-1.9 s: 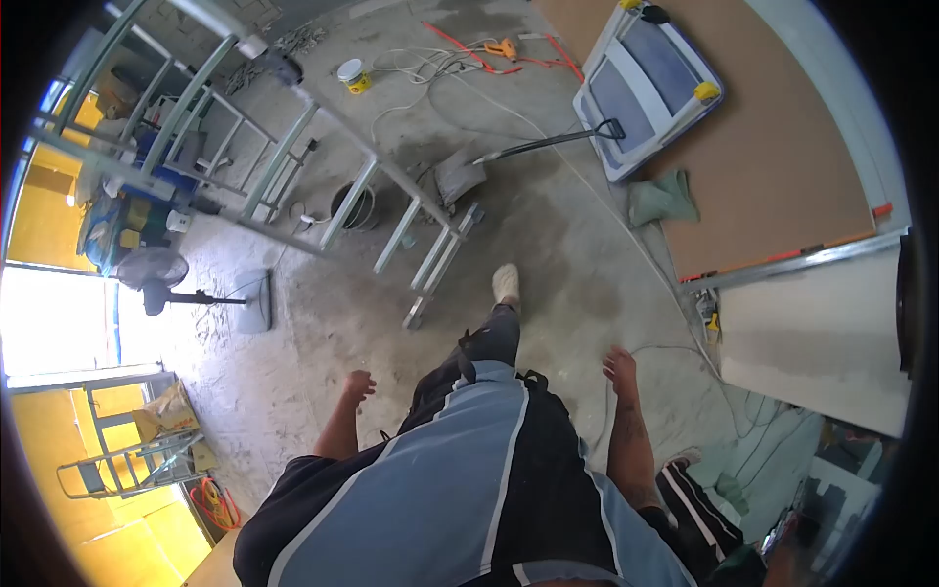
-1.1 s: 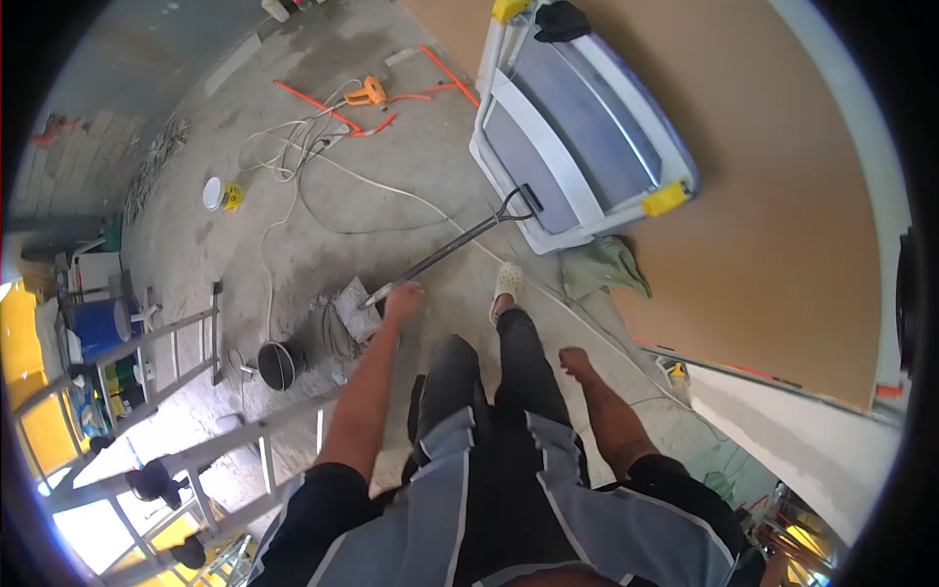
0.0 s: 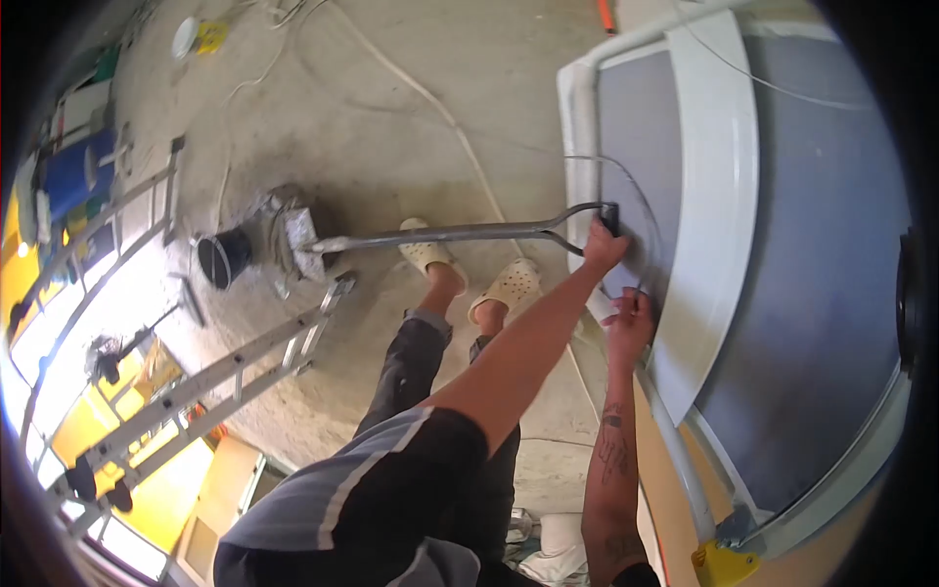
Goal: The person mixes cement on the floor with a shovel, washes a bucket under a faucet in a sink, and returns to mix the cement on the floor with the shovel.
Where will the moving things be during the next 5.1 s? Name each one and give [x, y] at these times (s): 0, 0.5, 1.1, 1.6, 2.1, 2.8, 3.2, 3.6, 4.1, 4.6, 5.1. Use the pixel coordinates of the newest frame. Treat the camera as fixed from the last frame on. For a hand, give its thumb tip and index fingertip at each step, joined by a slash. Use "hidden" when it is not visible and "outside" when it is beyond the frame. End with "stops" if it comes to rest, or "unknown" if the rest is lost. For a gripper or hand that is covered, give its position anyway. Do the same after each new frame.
shovel with black D-handle: [448, 233] [352, 273] [201, 302] [156, 342] [156, 370] [148, 381] [172, 417] [180, 518] [370, 474] [349, 418] [309, 441]
aluminium folding ladder: [205, 404] [205, 404] [205, 404] [176, 396] [178, 414] [190, 455] stops
left hand: [627, 231]/[594, 208] [542, 279]/[504, 283] [181, 459]/[197, 450] [183, 412]/[185, 402] [200, 410]/[205, 409] [206, 455]/[213, 451] [142, 508]/[130, 490] outside outside [364, 561]/[376, 566] [290, 582]/outside
right hand: [631, 290]/[622, 290] [600, 283]/[620, 279] [81, 381]/[93, 382] [66, 409]/[75, 423] [79, 436]/[88, 443] [91, 444]/[93, 445] [148, 488]/[158, 477] [192, 426]/[223, 451] [388, 442]/[389, 442] [364, 396]/[368, 396] [317, 398]/[319, 399]

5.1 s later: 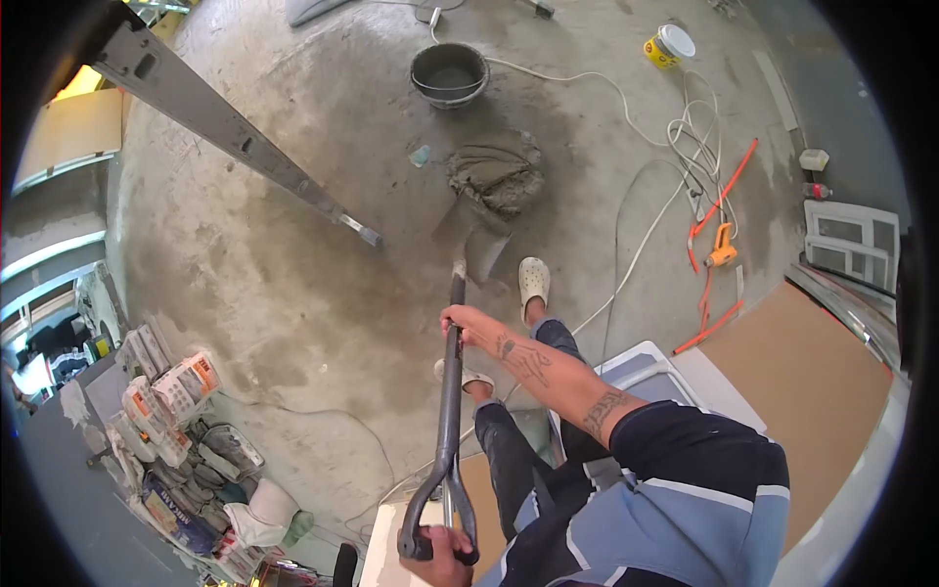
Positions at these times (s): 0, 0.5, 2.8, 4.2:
shovel with black D-handle: [453, 360] [494, 263] [693, 97] [773, 59]
left hand: [423, 527]/[429, 538] [494, 485]/[470, 481] [735, 116]/[718, 139] [836, 104]/[839, 155]
right hand: [438, 312]/[439, 315] [481, 249]/[469, 262] [700, 167]/[693, 164] [692, 39]/[693, 47]

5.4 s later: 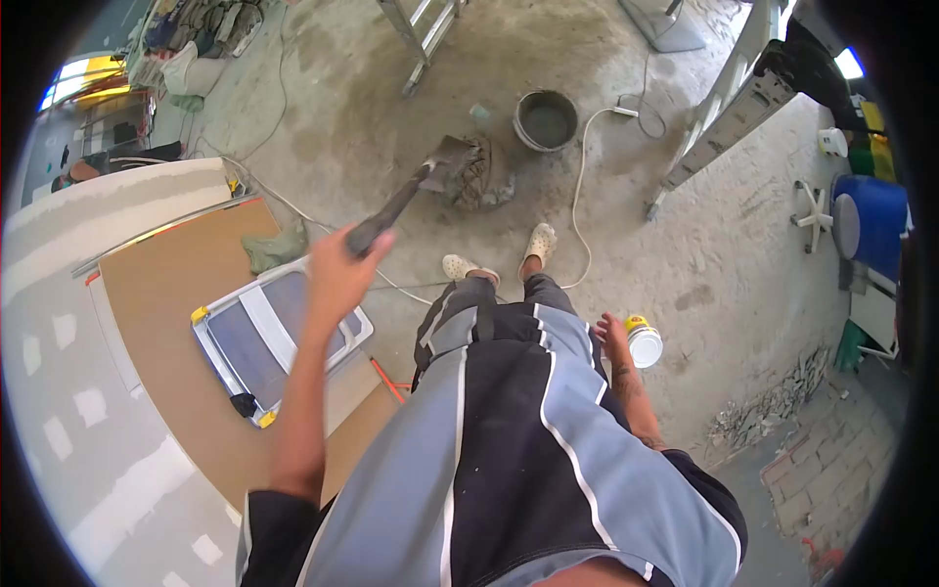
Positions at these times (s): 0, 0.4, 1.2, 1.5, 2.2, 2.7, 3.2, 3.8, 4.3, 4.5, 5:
shovel with black D-handle: [402, 198] [410, 198] [388, 205] [360, 224] [357, 193] [411, 201] [427, 189] [422, 167] [417, 171] [419, 164] [409, 173]
black bucket with wire handle: [544, 122] [544, 122] [544, 122] [544, 122] [544, 122] [544, 122] [542, 119] [572, 134] [613, 160] [621, 165] [600, 198]
left hand: [395, 237]/[374, 241] [399, 223]/[381, 224] [349, 218]/[331, 226] [326, 260]/[307, 264] [293, 202]/[274, 206] [403, 224]/[383, 233] [422, 240]/[411, 256] [388, 160]/[362, 158] [371, 214]/[344, 204] [377, 213]/[344, 197] [366, 331]/[365, 327]
right hand: [605, 311]/[601, 314] [625, 313]/[620, 315] [623, 295]/[619, 298] [617, 282]/[614, 285] [628, 314]/[624, 319] [591, 187]/[593, 194] [513, 134]/[526, 137] [574, 128]/[586, 147] [634, 160]/[639, 142] [634, 168]/[650, 165] [609, 179]/[616, 204]

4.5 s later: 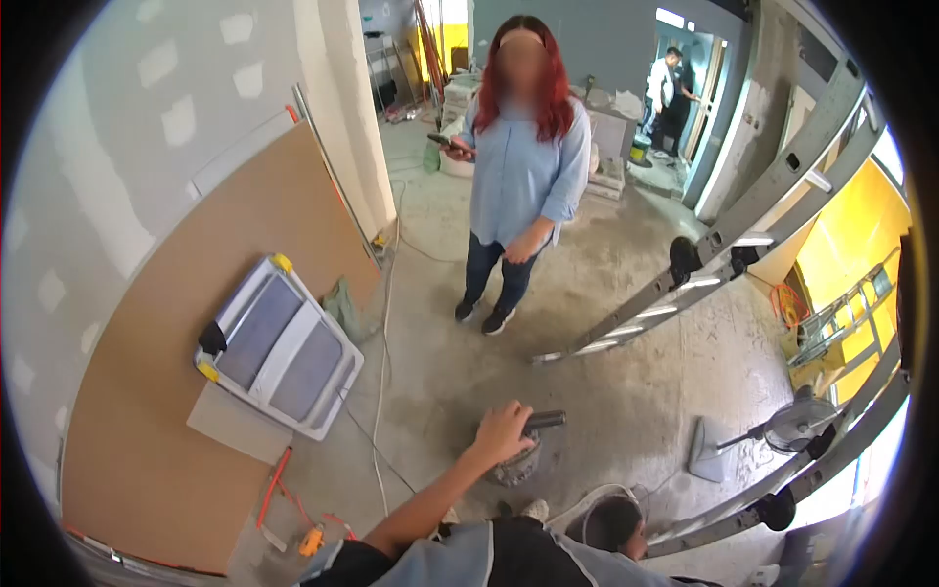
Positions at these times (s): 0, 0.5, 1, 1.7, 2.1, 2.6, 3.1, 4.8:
black bucket with wire handle: [612, 525] [590, 534] [525, 518] [471, 472] [508, 388] [552, 269] [654, 192] [693, 125]
left hand: [531, 440]/[529, 412] [400, 469]/[395, 463] [390, 422]/[392, 422] [398, 323]/[405, 340] [442, 246]/[438, 265] [510, 205]/[499, 216] [550, 191]/[545, 198] [635, 160]/[630, 162]
right hand: [621, 532]/[630, 536] [612, 527]/[597, 544] [538, 514]/[533, 534] [479, 478]/[471, 496] [474, 430]/[464, 445] [570, 267]/[565, 275] [669, 186]/[661, 192] [705, 120]/[704, 123]

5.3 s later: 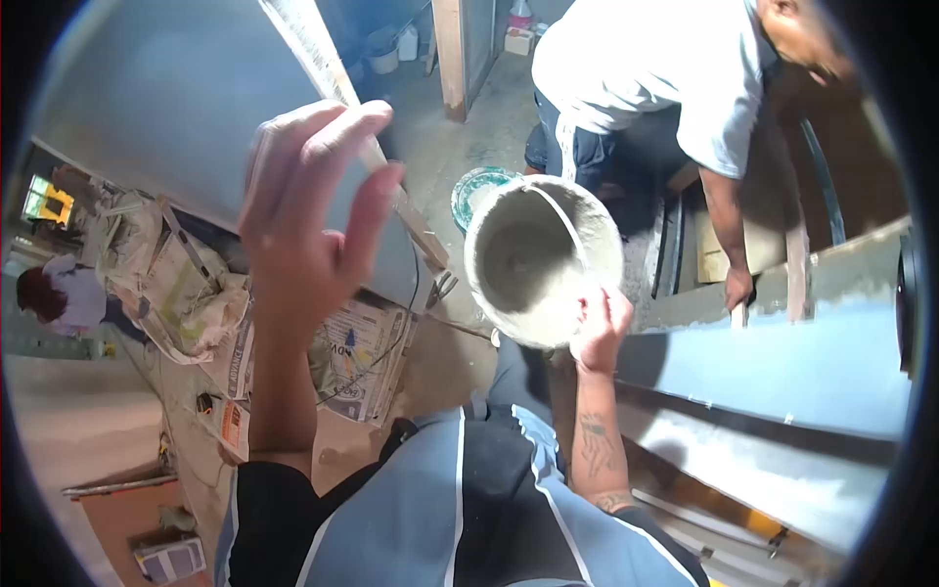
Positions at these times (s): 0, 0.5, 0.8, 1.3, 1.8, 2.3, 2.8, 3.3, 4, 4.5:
black bucket with wire handle: [543, 261] [489, 11] outside outside outside outside outside outside outside outside
left hand: [375, 159]/[376, 118] [319, 31]/[324, 17] [273, 25]/[228, 5] [263, 44]/[171, 51] [393, 1]/outside outside outside outside outside outside
right hand: [594, 283]/[583, 293] outside/[523, 8] outside outside outside outside outside outside outside outside

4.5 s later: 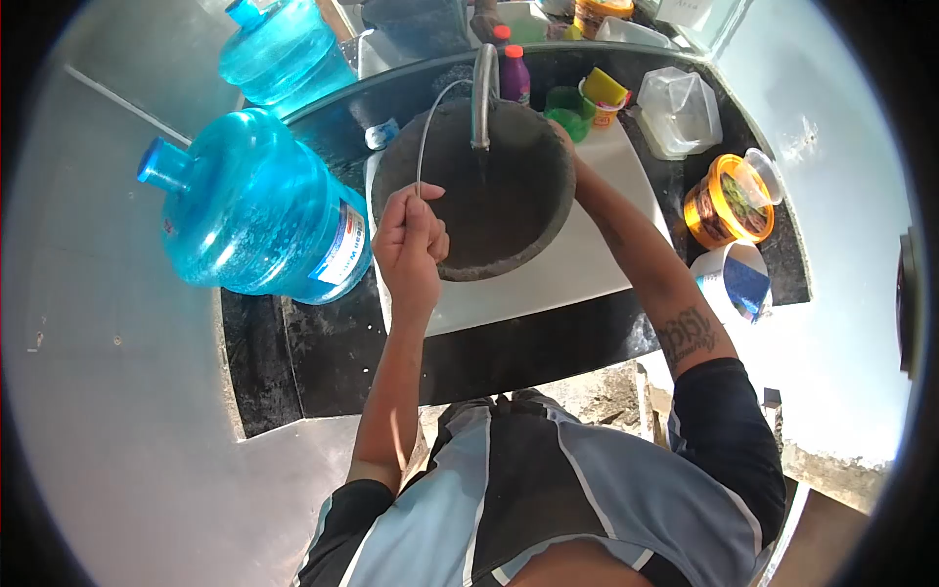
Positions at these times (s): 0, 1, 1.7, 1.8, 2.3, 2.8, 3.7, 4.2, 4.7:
black bucket with wire handle: [472, 188] [470, 224] [466, 224] [466, 224] [466, 223] [465, 222] [451, 265] [580, 534] outside
right hand: [518, 129]/[515, 127] [529, 124]/[523, 131] [533, 125]/[528, 137] [532, 126]/[528, 137] [533, 127]/[531, 138] [532, 117]/[532, 127] [670, 238]/[661, 239] unknown

